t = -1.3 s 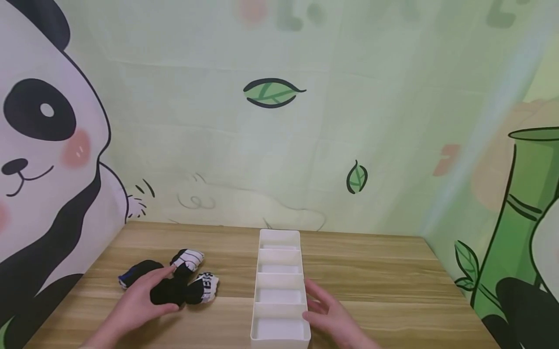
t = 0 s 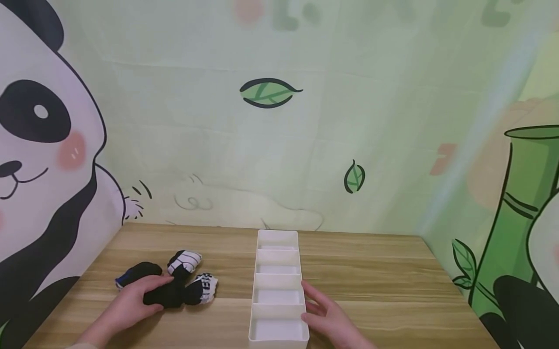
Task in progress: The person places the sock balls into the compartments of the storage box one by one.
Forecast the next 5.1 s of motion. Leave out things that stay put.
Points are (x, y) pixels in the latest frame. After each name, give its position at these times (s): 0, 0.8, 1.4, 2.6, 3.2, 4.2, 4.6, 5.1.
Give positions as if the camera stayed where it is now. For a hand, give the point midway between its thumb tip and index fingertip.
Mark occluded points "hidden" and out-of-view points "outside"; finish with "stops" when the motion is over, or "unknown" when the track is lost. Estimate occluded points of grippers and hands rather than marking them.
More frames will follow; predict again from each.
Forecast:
plain black sock ball: (162, 295) (166, 283) (188, 276) (242, 264) (262, 248) (274, 234) (277, 237) (278, 240)
left hand: (175, 283) (176, 275) (196, 267) (244, 257) (262, 240) (272, 229) stops

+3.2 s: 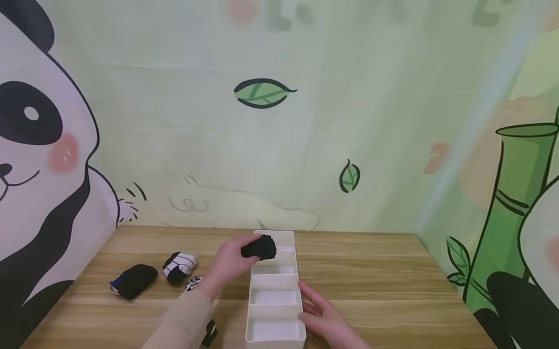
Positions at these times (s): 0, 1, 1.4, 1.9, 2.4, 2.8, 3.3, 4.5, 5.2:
plain black sock ball: (259, 248) (270, 235) (274, 237) (275, 240) (273, 246) stops
left hand: (259, 241) (269, 230) (271, 231) (272, 232) (266, 232) (265, 234) (263, 238) (240, 255) (213, 262)

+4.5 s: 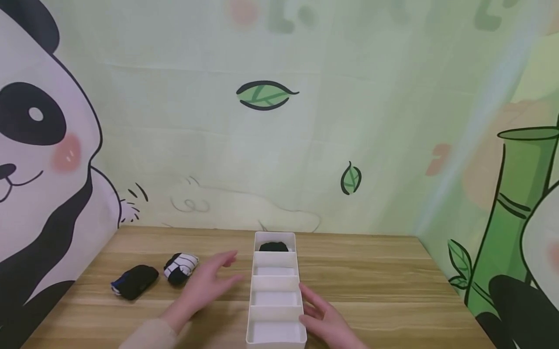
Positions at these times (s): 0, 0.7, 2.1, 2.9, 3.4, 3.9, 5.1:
black and white lettered sock ball: (192, 295) (192, 295) (196, 294) (198, 295) (201, 296) (210, 293) (232, 266)
left hand: (241, 256) (214, 264) (208, 279) (205, 283) (206, 284) (214, 279) (235, 256)

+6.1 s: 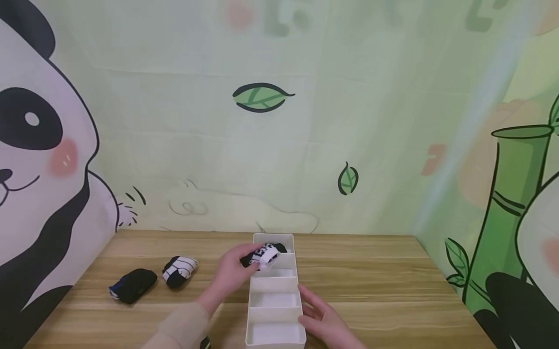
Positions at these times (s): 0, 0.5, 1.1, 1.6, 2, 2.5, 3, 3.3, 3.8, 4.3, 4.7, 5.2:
black and white lettered sock ball: (260, 257) (270, 258) (274, 263) (274, 269) stops
left hand: (259, 248) (270, 249) (272, 253) (277, 256) (273, 255) (268, 255) (258, 249) (251, 248) (233, 247) (210, 244) (188, 242) (164, 245)

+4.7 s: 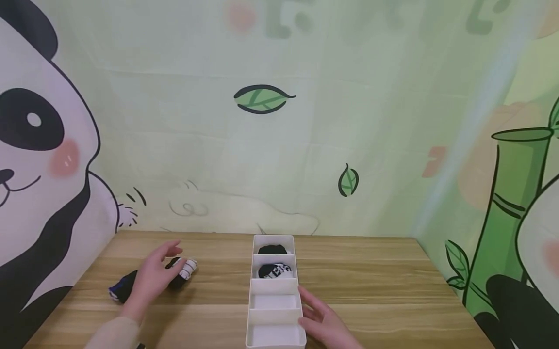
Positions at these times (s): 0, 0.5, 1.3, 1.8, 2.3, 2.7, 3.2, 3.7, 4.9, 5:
black sock ball with blue trim: (125, 287) (125, 287) (125, 287) (125, 287) (135, 284) (134, 284) (136, 280) (147, 275) (188, 273) (193, 273)
left hand: (188, 243) (164, 246) (152, 260) (150, 267) (148, 271) (145, 271) (146, 268) (156, 265) (195, 262) (199, 262)

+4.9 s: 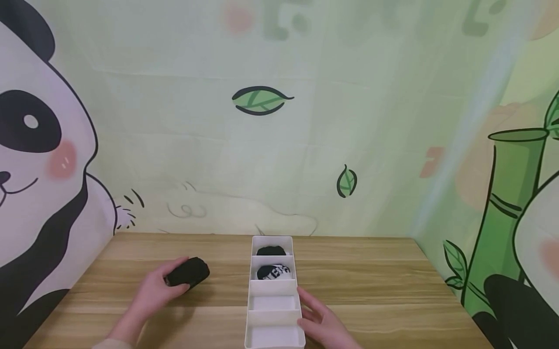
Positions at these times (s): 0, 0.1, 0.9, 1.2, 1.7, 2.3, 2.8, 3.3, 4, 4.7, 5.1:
black sock ball with blue trim: (186, 274) (191, 274) (227, 273) (241, 274) (261, 280) (272, 289) (274, 292) (273, 300) stops
left hand: (193, 263) (197, 264) (229, 263) (243, 265) (262, 270) (271, 277) (274, 280) (273, 276) (260, 262) (233, 246) (222, 244)

